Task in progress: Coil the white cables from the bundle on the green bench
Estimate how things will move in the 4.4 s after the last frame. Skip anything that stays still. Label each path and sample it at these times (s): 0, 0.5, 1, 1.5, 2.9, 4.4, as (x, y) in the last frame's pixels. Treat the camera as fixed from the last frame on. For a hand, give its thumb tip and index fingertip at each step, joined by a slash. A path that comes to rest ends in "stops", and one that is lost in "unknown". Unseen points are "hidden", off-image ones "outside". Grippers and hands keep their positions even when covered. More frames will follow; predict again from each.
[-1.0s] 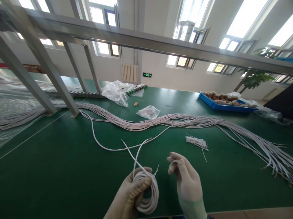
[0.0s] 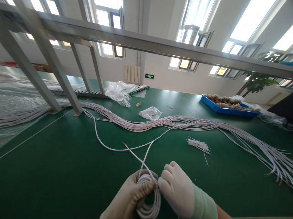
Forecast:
coiled white cable: (149, 195) (150, 181) (149, 190) (147, 193) (147, 188) (144, 180)
white twist tie: hidden hidden hidden (158, 184) (157, 175) hidden
left hand: (158, 181)/(156, 180) (162, 180)/(158, 179) (161, 181)/(157, 179) (157, 177)/(154, 177) (155, 172)/(153, 171) (147, 167)/(148, 166)
right hand: (161, 181)/(160, 190) (159, 175)/(162, 186) (159, 179)/(162, 187) (160, 183)/(159, 186) (162, 173)/(159, 171) (150, 181)/(150, 175)

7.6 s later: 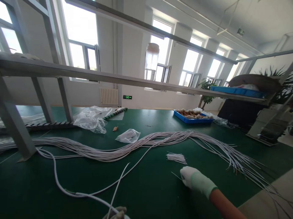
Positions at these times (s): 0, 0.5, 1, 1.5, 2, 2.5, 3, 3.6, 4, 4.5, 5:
white twist tie: (177, 176) (175, 169) (147, 196) outside outside outside (132, 205) (130, 209) (131, 203) (129, 212) (133, 213)
right hand: (186, 184)/(185, 182) (182, 179)/(178, 176) (155, 206)/(153, 209) outside outside/(130, 202) outside/(125, 216) (132, 214)/(130, 211) (134, 211)/(127, 201) (159, 188)/(153, 174) outside (142, 207)/outside

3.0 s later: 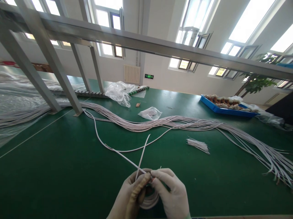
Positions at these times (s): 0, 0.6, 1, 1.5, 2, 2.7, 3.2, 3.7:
white twist tie: (157, 172) (155, 175) (157, 171) (155, 177) (157, 178) (160, 180) (161, 189) hidden
left hand: (150, 173)/(153, 173) (153, 178)/(149, 168) (153, 182)/(150, 170) (149, 184)/(151, 174) (154, 189)/(155, 175) (159, 188)/(153, 174) (161, 191)/(156, 174) (162, 193)/(157, 174)
right hand: (154, 178)/(151, 174) (156, 176)/(150, 166) (182, 167)/(175, 153) (156, 184)/(155, 184) (162, 175)/(160, 183) (164, 169)/(163, 182) (158, 189)/(159, 183) (162, 187)/(167, 195)

